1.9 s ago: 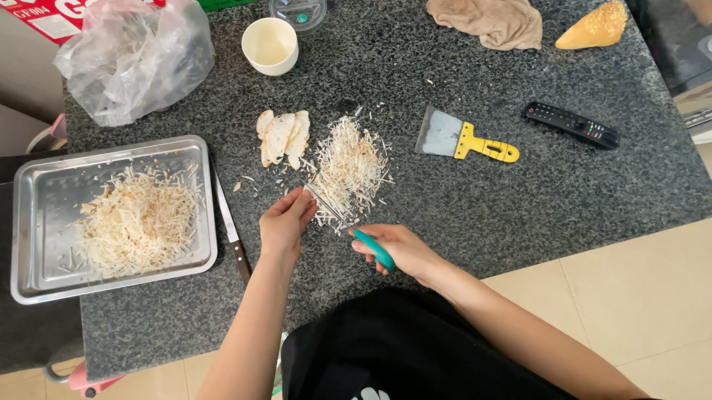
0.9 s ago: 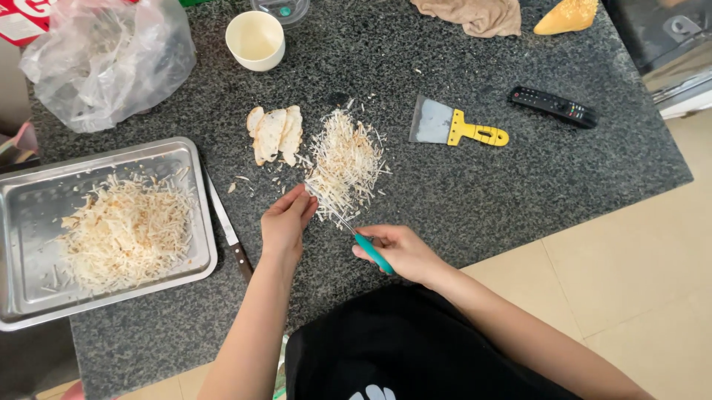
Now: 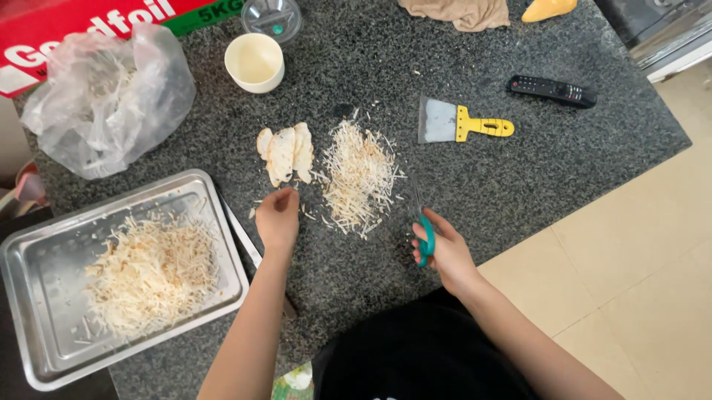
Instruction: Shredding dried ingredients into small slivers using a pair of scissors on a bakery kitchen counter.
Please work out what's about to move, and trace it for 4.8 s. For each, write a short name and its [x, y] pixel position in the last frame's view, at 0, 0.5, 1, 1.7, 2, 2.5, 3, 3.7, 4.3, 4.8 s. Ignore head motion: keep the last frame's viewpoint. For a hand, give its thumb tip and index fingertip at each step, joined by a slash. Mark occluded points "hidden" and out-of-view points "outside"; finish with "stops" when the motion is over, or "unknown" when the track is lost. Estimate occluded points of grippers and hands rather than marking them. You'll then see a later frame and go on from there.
teal-handled scissors: [422, 218] [415, 220] [418, 213] [377, 226] [381, 227] [381, 227] [381, 226] [379, 227] stops
pale dried slice: [280, 158] [283, 155] [300, 168] [306, 211] [311, 215] [314, 212] [313, 211] [316, 213] [316, 218] [317, 218]
left hand: [295, 195]/[289, 193] [295, 172]/[266, 170] [297, 181]/[292, 179] [290, 217]/[289, 216] [299, 219]/[291, 214] [303, 214]/[295, 208] [303, 214]/[295, 208] [308, 216]/[298, 207] [310, 219]/[304, 211] [312, 219]/[304, 210]
right hand: [414, 225]/[425, 216] [409, 227]/[417, 221] [411, 224]/[420, 216] [384, 246]/[371, 234] [386, 248]/[380, 231] [388, 246]/[383, 230] [389, 247]/[384, 230] [387, 240]/[380, 236] [383, 248]/[377, 235] [384, 252]/[379, 237]

